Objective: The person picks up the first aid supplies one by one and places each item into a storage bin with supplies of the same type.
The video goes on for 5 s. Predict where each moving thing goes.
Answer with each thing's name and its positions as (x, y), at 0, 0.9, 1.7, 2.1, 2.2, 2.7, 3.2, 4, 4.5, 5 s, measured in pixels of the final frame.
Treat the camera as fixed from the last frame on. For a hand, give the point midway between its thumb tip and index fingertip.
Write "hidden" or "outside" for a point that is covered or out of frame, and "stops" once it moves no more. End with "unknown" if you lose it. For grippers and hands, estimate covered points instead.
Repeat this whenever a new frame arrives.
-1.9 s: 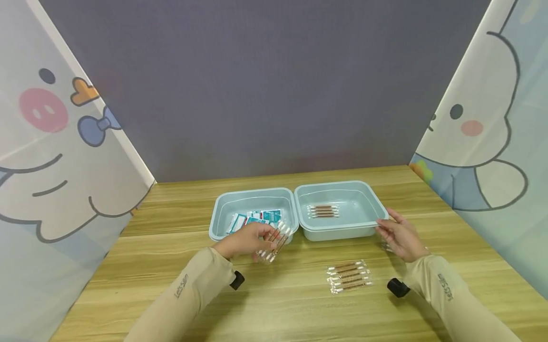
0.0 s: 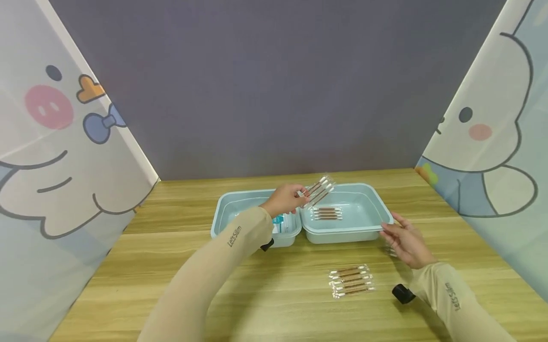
clear pack of brown cotton swabs: (319, 191) (321, 199) (327, 196) (329, 200) (329, 200) (330, 199) (336, 190) (334, 204) (333, 213) (333, 213)
left hand: (311, 202) (314, 200) (320, 196) (319, 208) (321, 209) (323, 203) (329, 198) (349, 227) (360, 255) (357, 271)

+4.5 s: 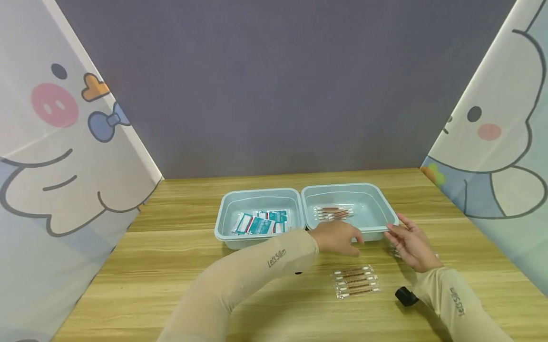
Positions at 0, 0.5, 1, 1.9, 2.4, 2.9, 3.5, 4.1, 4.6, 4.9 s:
clear pack of brown cotton swabs: (356, 281) (356, 281) (357, 281) (353, 285) (349, 285) (349, 283) (363, 261) (346, 214) (330, 204) (329, 206)
left hand: (365, 256) (361, 272) (353, 282) (342, 292) (337, 292) (336, 283) (355, 260) (342, 214) (328, 199) (326, 198)

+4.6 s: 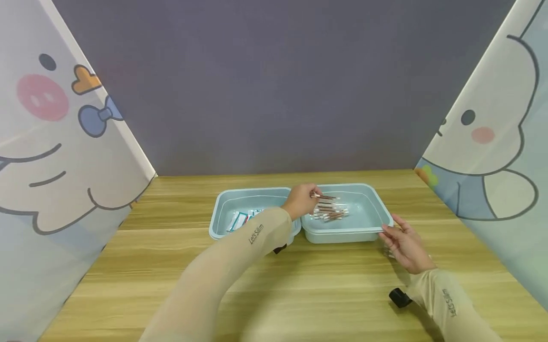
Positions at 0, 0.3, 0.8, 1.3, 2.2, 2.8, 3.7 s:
left hand: (324, 199) (322, 198) (325, 199) (328, 202) (331, 197) (309, 204) (213, 224)
right hand: (394, 221) (392, 220) (392, 221) (392, 221) (392, 221) (393, 222) (426, 240)

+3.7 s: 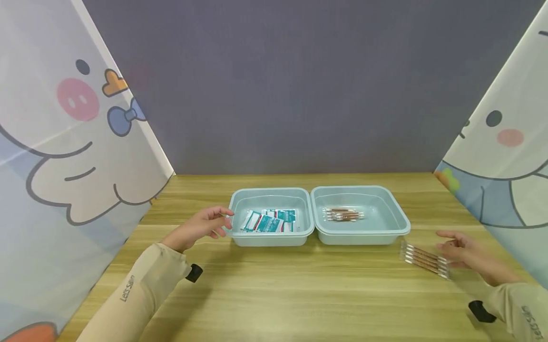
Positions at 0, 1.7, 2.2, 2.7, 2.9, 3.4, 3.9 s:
clear pack of brown cotton swabs: (426, 260) (423, 266) (419, 264) (415, 262) (408, 253) (392, 221) (373, 196)
right hand: (446, 246) (428, 273) unknown

